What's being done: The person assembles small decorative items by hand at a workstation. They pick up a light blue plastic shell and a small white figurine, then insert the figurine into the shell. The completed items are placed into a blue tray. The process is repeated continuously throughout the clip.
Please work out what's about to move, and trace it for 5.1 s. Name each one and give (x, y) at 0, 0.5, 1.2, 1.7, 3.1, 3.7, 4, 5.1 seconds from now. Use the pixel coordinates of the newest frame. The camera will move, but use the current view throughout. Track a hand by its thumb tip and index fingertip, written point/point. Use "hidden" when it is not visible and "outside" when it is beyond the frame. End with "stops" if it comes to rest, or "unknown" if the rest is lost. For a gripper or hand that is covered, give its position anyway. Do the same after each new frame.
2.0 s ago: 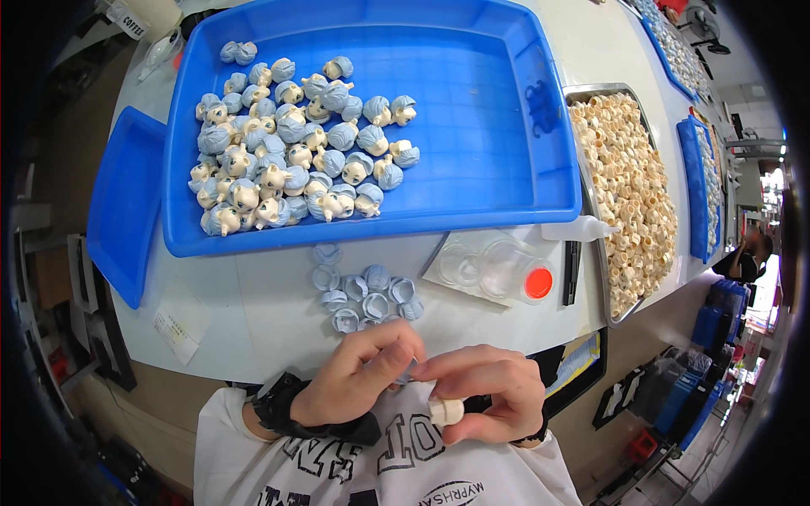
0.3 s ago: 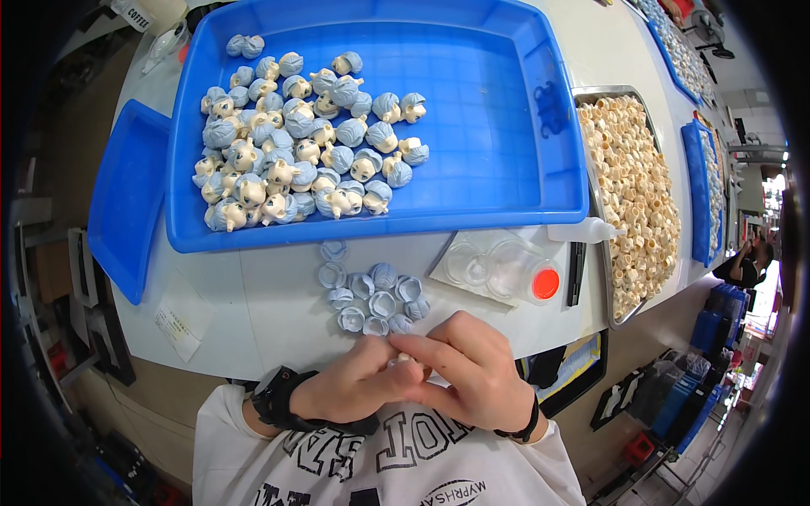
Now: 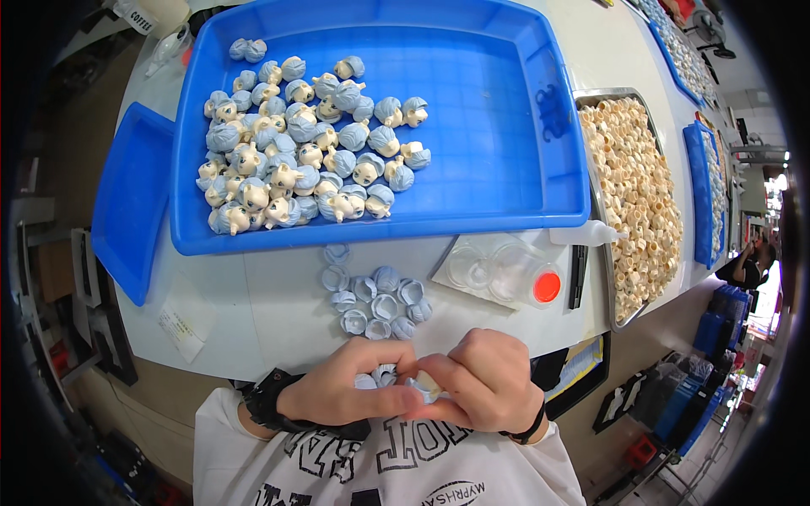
white figurine head: (428, 382) (274, 207) hidden hidden hidden hidden hidden hidden
light blue shell: (423, 392) (253, 199) hidden hidden hidden hidden hidden hidden
white figurine head: hidden hidden hidden hidden (463, 386) (556, 377) (551, 343) (557, 295)
light blue shell: hidden hidden hidden (416, 371) (403, 386) (424, 379) (418, 360) (414, 369)
bunch of light blue shells: (376, 378) (258, 312) (360, 365) (380, 371) (367, 390) (374, 380) (371, 367) (370, 367)
left hand: (421, 402)/(402, 387) (210, 250)/(293, 296) (345, 383)/(384, 363) (416, 396)/(427, 378) (404, 411)/(425, 386) (406, 396)/(429, 365) (400, 378)/(422, 341) (398, 384)/(421, 360)
right hand: (403, 406)/(423, 362) (385, 431)/(391, 327) (642, 227)/(641, 209) (483, 380)/(494, 369) (444, 399)/(465, 366) (537, 400)/(550, 367) (526, 364)/(550, 334) (542, 311)/(563, 286)

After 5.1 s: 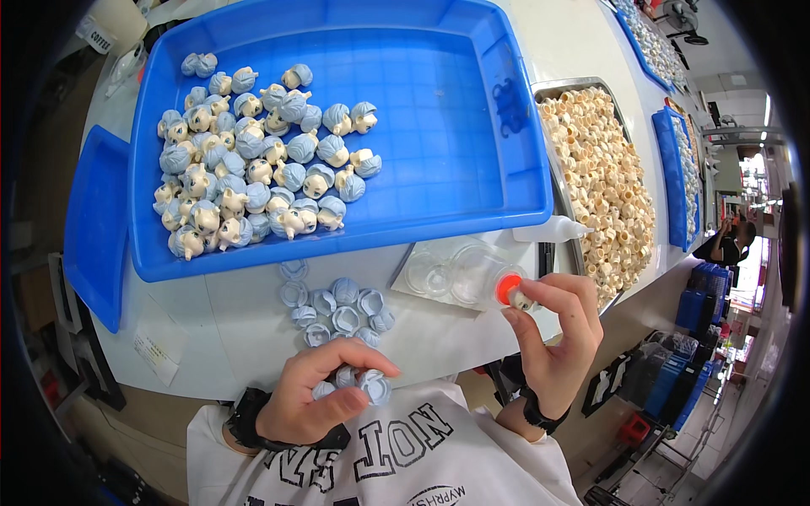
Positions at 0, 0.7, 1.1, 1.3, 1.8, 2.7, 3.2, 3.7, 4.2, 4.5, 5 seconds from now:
white figurine head: (521, 299) (494, 376) (409, 400) (407, 392) (395, 382) (209, 291) (157, 140) stops
light blue shell: (373, 386) (388, 385) (391, 384) (391, 382) (387, 394) (237, 300) (153, 130) stops
white figurine head: hidden hidden hidden hidden hidden hidden hidden hidden (564, 301) (527, 301) (515, 297)
light blue shell: hidden hidden hidden hidden hidden hidden (301, 361) (312, 364) (326, 366) (338, 359) (323, 371)
bunch of light blue shells: (335, 382) (337, 382) (343, 384) (346, 384) (338, 385) (257, 368) (292, 418) (300, 415) (303, 406) (310, 414) (296, 400)
left hand: (364, 398)/(388, 371) (381, 402)/(397, 360) (390, 401)/(402, 364) (394, 401)/(403, 363) (381, 380)/(386, 314) (200, 331)/(279, 263) (305, 389)/(322, 330) (293, 368)/(357, 335) (307, 369)/(343, 335) (320, 376)/(356, 337) (317, 386)/(338, 338)
right hand: (510, 312)/(529, 287) (462, 386)/(508, 366) (399, 416)/(425, 389) (399, 409)/(417, 379) (372, 400)/(389, 354) (501, 449)/(555, 346) (612, 218)/(615, 203) (621, 207)/(629, 203) (548, 319)/(569, 278) (519, 317)/(539, 290) (507, 313)/(524, 285)

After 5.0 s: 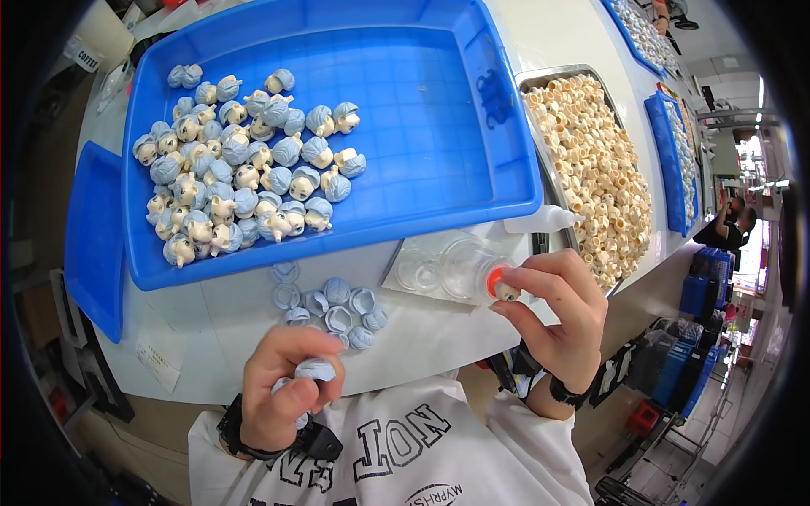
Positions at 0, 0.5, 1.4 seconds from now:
white figurine head: (508, 290) (513, 291) (471, 388)
light blue shell: (315, 371) (351, 361) (388, 389)
bunch of light blue shells: (290, 400) (313, 416) (332, 386)
left hand: (309, 386)/(330, 337) (333, 372)/(369, 331) (378, 401)/(387, 363)
right hand: (501, 306)/(516, 277) (502, 305)/(525, 278) (442, 407)/(482, 381)

